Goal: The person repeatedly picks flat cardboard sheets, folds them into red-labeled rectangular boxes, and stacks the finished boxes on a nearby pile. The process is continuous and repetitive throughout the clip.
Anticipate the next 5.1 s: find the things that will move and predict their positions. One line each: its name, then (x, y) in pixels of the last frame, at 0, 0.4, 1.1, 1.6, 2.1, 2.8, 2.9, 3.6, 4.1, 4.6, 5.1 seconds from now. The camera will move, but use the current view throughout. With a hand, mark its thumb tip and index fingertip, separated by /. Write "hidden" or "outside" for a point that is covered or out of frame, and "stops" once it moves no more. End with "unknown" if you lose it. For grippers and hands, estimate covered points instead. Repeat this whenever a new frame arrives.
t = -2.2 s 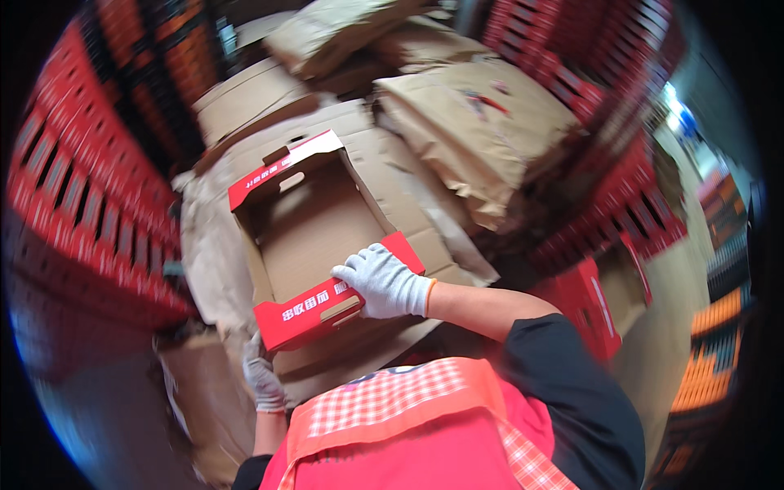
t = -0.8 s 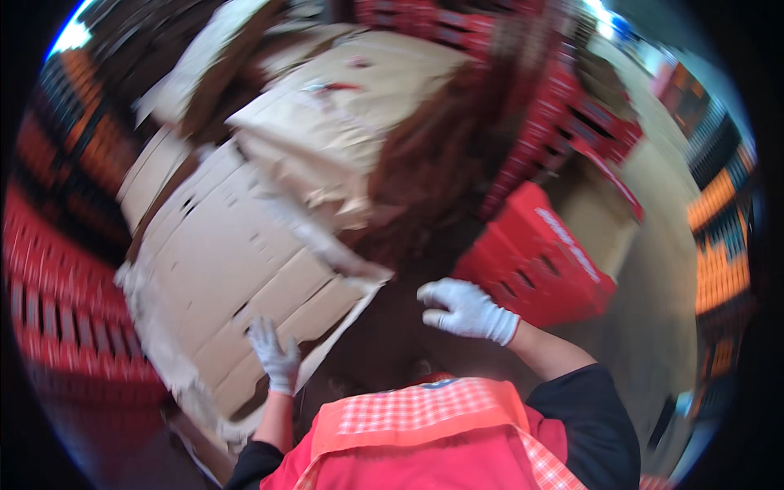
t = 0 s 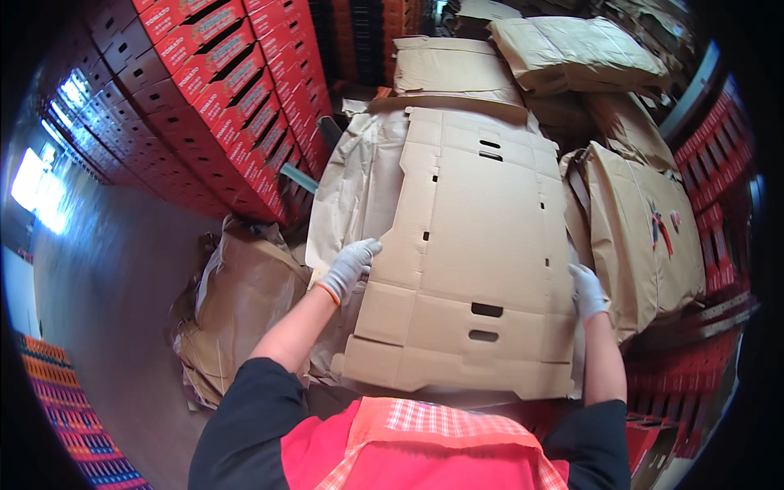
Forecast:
red cardboard tomato box: (472, 251) (473, 248) (487, 251) (471, 279) (472, 249) (431, 243) (422, 234) (417, 244) (450, 212) (540, 206) (525, 195)
left hand: (382, 246)/(381, 247) (452, 274)/(427, 250) (430, 283)/(430, 274) (411, 371)/(398, 361) (388, 290)/(376, 269) (516, 342)/(513, 278) (533, 308)/(514, 225) (550, 297)/(523, 189) (413, 398)/(410, 316) (547, 344)/(596, 286) (579, 341)/(567, 264)
right hand: (567, 266)/(569, 265) (490, 291)/(512, 260) (544, 290)/(551, 281) (525, 371)/(520, 357) (542, 275)/(535, 251) (533, 196)/(549, 171) (540, 206)/(558, 178) (508, 191)/(508, 186) (563, 199)/(553, 173) (619, 226)/(608, 210) (523, 261)/(531, 248)

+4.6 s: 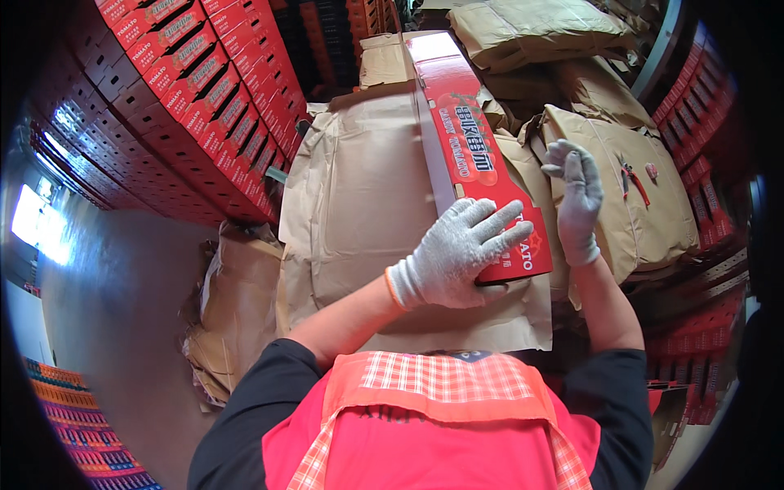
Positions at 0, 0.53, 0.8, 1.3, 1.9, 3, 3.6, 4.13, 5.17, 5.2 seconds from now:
red cardboard tomato box: (466, 159) (458, 155) (442, 154) (367, 164) (435, 218) (431, 211) (375, 230) (368, 209) (367, 212) (372, 203)
left hand: (493, 288)/(523, 220) (532, 286)/(506, 210) (502, 272)/(450, 192) (443, 341)/(457, 296) (374, 257)/(382, 236) (358, 248)/(349, 232) (453, 304)/(451, 278) (454, 258)/(415, 165) (355, 196)/(358, 156) (359, 220)/(354, 176)
right hand: (557, 168)/(544, 156) (450, 208)/(454, 195) (412, 127)/(412, 113) (454, 181)/(455, 176) (482, 293)/(476, 259) (496, 229)/(498, 207) (417, 163)/(416, 134) (437, 151)/(451, 130) (406, 206)/(388, 154) (413, 189)/(399, 139)

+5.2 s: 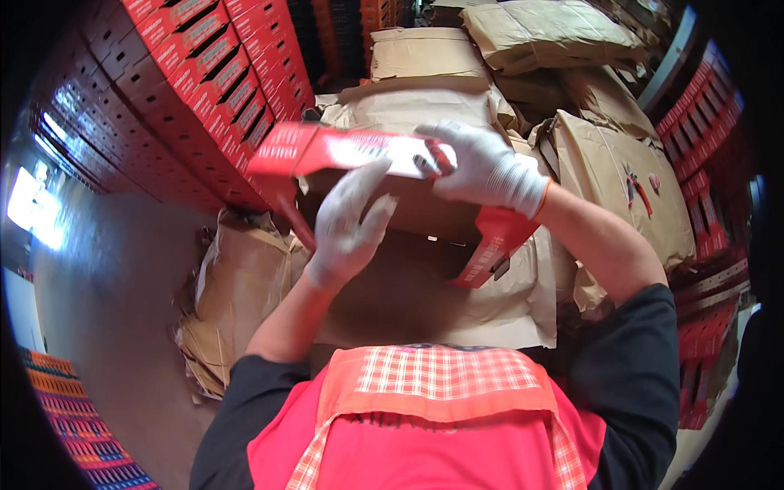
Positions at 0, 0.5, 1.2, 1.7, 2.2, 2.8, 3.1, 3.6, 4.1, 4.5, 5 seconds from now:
red cardboard tomato box: (665, 414) (665, 414) (665, 414) (665, 414) (665, 414) (665, 414) (665, 414) (665, 414) (625, 441) (619, 427) (664, 413)
red cardboard tomato box: (392, 196) (469, 170) (504, 164) (420, 182) (493, 224) (655, 436) (655, 437) (658, 437) (638, 441) (630, 442) (676, 409)
stack of red cardboard boxes: hidden hidden hidden hidden (562, 432) (562, 432) (562, 432) (562, 432) (563, 433) (560, 416) (622, 410)
left hand: (385, 212)/(381, 166) (481, 279)/(489, 210) (551, 273)/(526, 195) (376, 276)/(358, 232) (347, 277)/(363, 266) (594, 459)/(613, 457) (599, 455)/(613, 452) (637, 420)/(668, 405) (666, 398)/(660, 392) (674, 377)/(663, 383) (705, 336)/(693, 329)
right hand: (438, 184)/(425, 132) (500, 218)/(496, 222) (499, 193)/(499, 186) (396, 230)/(393, 188) (477, 305)/(486, 258) (631, 475)/(667, 463) (638, 462)/(664, 453) (642, 478)/(655, 472) (577, 477)/(578, 471) (560, 456)/(562, 448) (551, 429)/(551, 425)

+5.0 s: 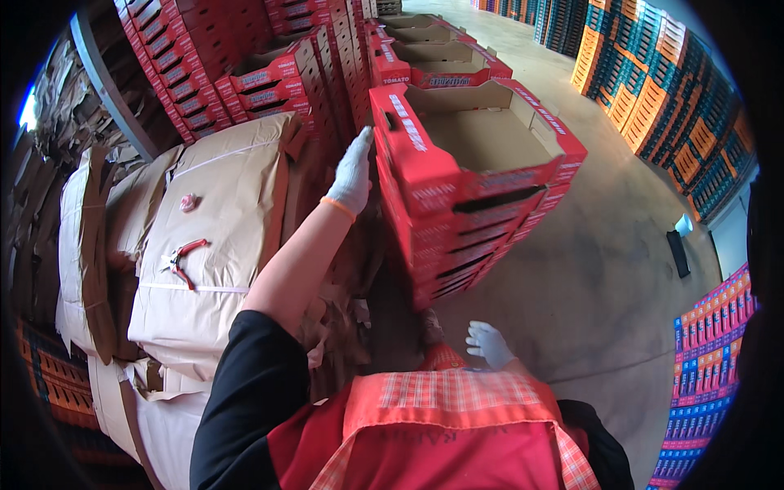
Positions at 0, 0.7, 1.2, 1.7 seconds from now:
red cardboard tomato box: (472, 220) (444, 227) hidden hidden
red cardboard tomato box: (475, 147) (439, 150) (431, 160) (427, 140)
stack of red cardboard boxes: (459, 255) (438, 256) (433, 260) (432, 237)
left hand: (365, 128)/(361, 138) (327, 180)/(341, 174) (338, 165)/(352, 167) (351, 144)/(359, 148)
right hand: (476, 328)/(472, 322) (505, 246)/(511, 237) (500, 261)/(496, 250) (492, 233)/(490, 227)

